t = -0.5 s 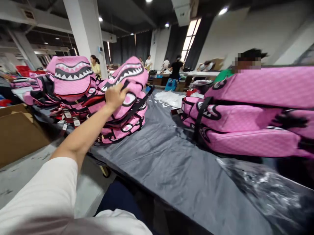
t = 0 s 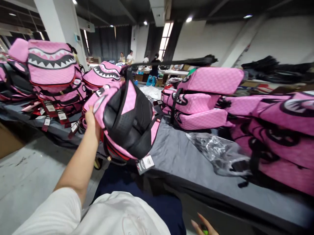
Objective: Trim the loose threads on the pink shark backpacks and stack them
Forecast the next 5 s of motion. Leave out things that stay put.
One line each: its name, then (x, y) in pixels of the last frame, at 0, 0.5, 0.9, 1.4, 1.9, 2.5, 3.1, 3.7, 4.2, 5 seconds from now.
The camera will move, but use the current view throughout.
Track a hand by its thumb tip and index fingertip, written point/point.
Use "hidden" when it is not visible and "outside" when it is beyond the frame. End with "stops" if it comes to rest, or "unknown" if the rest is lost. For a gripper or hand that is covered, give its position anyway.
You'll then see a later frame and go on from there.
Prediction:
pink shark backpack: (134, 115) (146, 152) (147, 150) (144, 152) (144, 152) (144, 148) (143, 150) stops
green pen-shaped lighter: hidden (179, 171) (187, 178) (174, 160) (174, 161) (178, 139) (175, 153) (175, 151) stops

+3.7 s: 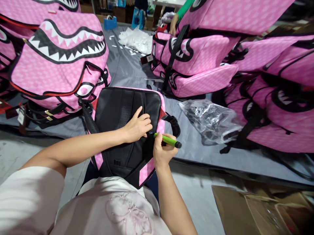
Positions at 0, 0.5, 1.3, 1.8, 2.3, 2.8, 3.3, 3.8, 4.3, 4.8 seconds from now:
pink shark backpack: (128, 136) (126, 136) (126, 136) (127, 136) (126, 137) (125, 137) (126, 143) (127, 148) (143, 176) (140, 161)
green pen-shaped lighter: (167, 140) (166, 136) (168, 137) (166, 135) (167, 136) (164, 135) (166, 135) (176, 142) (209, 153) (152, 140)
left hand: (148, 134)/(147, 129) (148, 134)/(146, 129) (147, 134)/(146, 129) (147, 134)/(146, 129) (147, 134)/(145, 130) (147, 134)/(146, 129) (147, 135)/(146, 129) (144, 132)/(145, 125) (155, 148)/(148, 134) (140, 122)/(148, 98)
right hand: (158, 133)/(159, 136) (159, 130)/(159, 134) (158, 131)/(160, 134) (158, 131)/(159, 134) (158, 130)/(158, 134) (158, 131)/(158, 134) (159, 131)/(159, 135) (164, 139)/(165, 134) (186, 150)/(187, 128) (147, 135)/(143, 126)

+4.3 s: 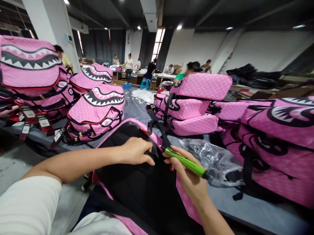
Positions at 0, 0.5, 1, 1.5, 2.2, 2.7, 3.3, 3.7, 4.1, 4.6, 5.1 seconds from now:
pink shark backpack: (145, 183) (143, 175) (147, 181) (147, 181) (146, 178) (146, 176) (146, 173) stops
green pen-shaped lighter: (184, 162) (152, 158) (152, 166) (157, 169) (160, 158) (159, 157) (157, 155) (160, 158) stops
left hand: (154, 163)/(150, 153) (144, 145)/(150, 130) (150, 146)/(164, 129) (146, 153)/(165, 134) (149, 149)/(160, 133) (150, 146)/(160, 133) (151, 145)/(160, 133) stops
right hand: (171, 159)/(172, 147) (149, 154)/(146, 146) (148, 161)/(145, 156) (152, 167)/(151, 158) (155, 158)/(154, 155) (155, 157)/(152, 153) (154, 156)/(151, 150) (157, 157)/(151, 154) (158, 158)/(151, 155) (156, 157)/(152, 152) (154, 154)/(154, 154)

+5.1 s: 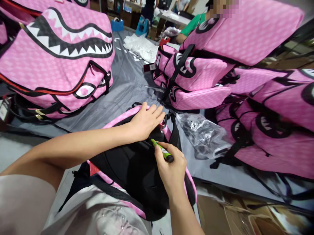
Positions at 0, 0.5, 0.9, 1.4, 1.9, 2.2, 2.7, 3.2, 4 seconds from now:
pink shark backpack: (141, 162) (141, 162) (140, 160) (137, 161) (137, 162) (140, 164) (146, 173) (153, 174) (146, 168)
green pen-shaped lighter: (162, 150) (161, 150) (159, 148) (159, 149) (160, 149) (163, 151) (163, 152) (167, 155) (150, 138)
left hand: (151, 127)/(164, 113) (151, 127)/(164, 113) (151, 127)/(164, 113) (151, 128)/(163, 113) (150, 127)/(164, 112) (146, 129)/(164, 113) (131, 129)/(162, 109) (130, 125)/(158, 106) (134, 123)/(141, 103)
right hand: (154, 145)/(154, 143) (158, 144)/(156, 147) (154, 146)/(153, 141) (155, 148)/(152, 141) (156, 148)/(152, 142) (158, 149)/(154, 142) (159, 150)/(155, 143) (163, 153)/(159, 145) (146, 139)/(145, 132)

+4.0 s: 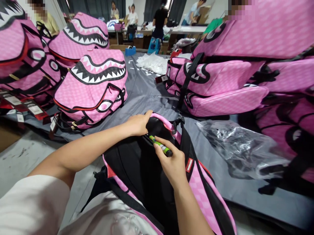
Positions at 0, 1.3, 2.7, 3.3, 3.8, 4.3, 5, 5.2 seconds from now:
pink shark backpack: (159, 178) (159, 171) (158, 173) (159, 174) (158, 177) (153, 167) (157, 167) (158, 170)
green pen-shaped lighter: (160, 146) (163, 146) (162, 146) (161, 145) (163, 147) (313, 192) (245, 185) (251, 187)
clear plastic bag of cards: (243, 149) (243, 149) (243, 149) (243, 149) (243, 149) (243, 149) (234, 149) (238, 149)
right hand: (157, 146)/(156, 140) (160, 142)/(159, 140) (159, 144)/(154, 137) (157, 143)/(153, 136) (157, 144)/(153, 137) (309, 180)/outside (223, 166)/(222, 163) (227, 166)/(223, 164)

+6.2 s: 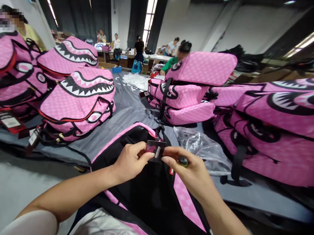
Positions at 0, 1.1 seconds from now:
pink shark backpack: (145, 186) (141, 179)
left hand: (155, 155)/(150, 161) (126, 146)/(121, 133)
right hand: (161, 155)/(161, 153) (135, 140)/(132, 138)

